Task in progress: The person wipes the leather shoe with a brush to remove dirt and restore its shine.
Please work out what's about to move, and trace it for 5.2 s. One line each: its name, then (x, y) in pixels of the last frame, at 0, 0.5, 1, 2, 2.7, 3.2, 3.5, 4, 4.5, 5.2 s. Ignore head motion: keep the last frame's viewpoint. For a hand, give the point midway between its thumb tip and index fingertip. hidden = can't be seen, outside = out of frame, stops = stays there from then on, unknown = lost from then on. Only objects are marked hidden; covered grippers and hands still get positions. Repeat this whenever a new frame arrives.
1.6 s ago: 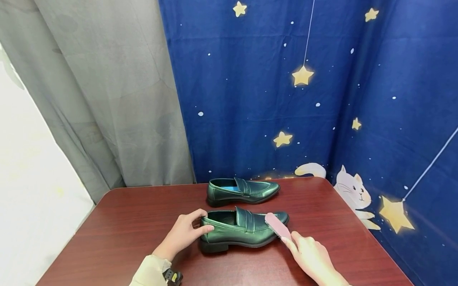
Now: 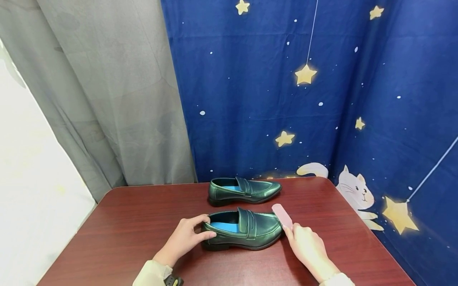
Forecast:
pink shoe brush: (284, 218) (277, 221) (270, 222) (255, 219) (256, 220) (260, 221) (263, 222) (272, 223) (283, 221) (290, 220)
left hand: (209, 230) (210, 231) (209, 230) (210, 230) (212, 230) (212, 230) (211, 230) (211, 230) (211, 228) (200, 213)
right hand: (287, 233) (279, 235) (271, 238) (257, 236) (258, 236) (263, 237) (265, 238) (275, 238) (287, 237) (293, 237)

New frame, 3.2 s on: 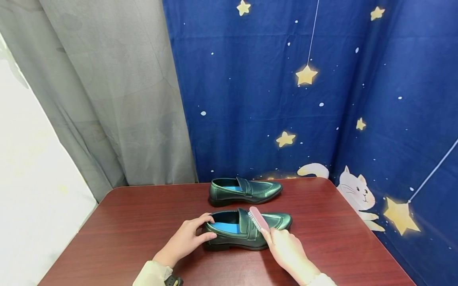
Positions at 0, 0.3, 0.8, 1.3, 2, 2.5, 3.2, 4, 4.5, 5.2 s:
dark green leather loafer: (245, 230) (245, 230) (246, 229) (245, 229) (245, 229) (245, 229) (246, 225) (247, 220) stops
pink shoe brush: (260, 222) (263, 223) (272, 224) (283, 221) (290, 221) (291, 221) (290, 216) (288, 209) (286, 207) (282, 209)
left hand: (212, 230) (212, 230) (212, 230) (212, 228) (201, 213) (206, 226) (207, 218) (207, 220) stops
right hand: (263, 238) (266, 238) (276, 239) (287, 238) (294, 238) (294, 237) (294, 234) (291, 227) (289, 225) (285, 227)

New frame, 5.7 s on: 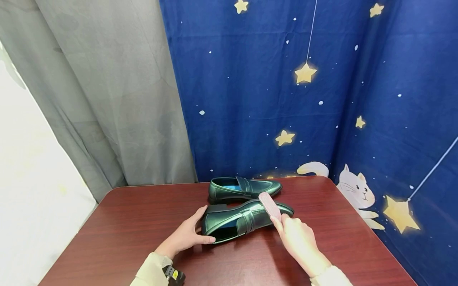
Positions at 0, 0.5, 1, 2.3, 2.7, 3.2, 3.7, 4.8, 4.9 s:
pink shoe brush: (271, 207) (263, 209) (251, 212) (221, 222) (212, 226) (215, 226) (225, 222) (239, 217) (240, 216)
right hand: (274, 225) (266, 225) (253, 227) (224, 236) (217, 241) (220, 240) (229, 235) (242, 230) (243, 230)

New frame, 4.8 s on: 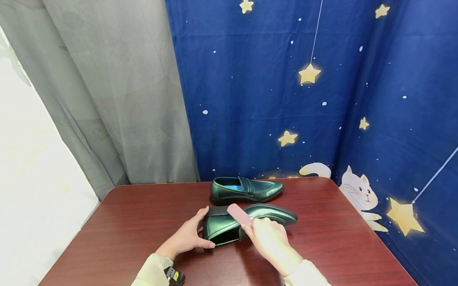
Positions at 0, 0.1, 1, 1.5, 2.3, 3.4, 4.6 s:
pink shoe brush: (241, 217) (242, 215) (267, 213) (281, 214) (297, 219) (299, 213) (312, 224)
left hand: (208, 225) (207, 225) (208, 225) (207, 225) (207, 225) (209, 218) (215, 202)
right hand: (244, 230) (245, 230) (272, 230) (287, 234) (302, 239) (303, 232) (315, 236)

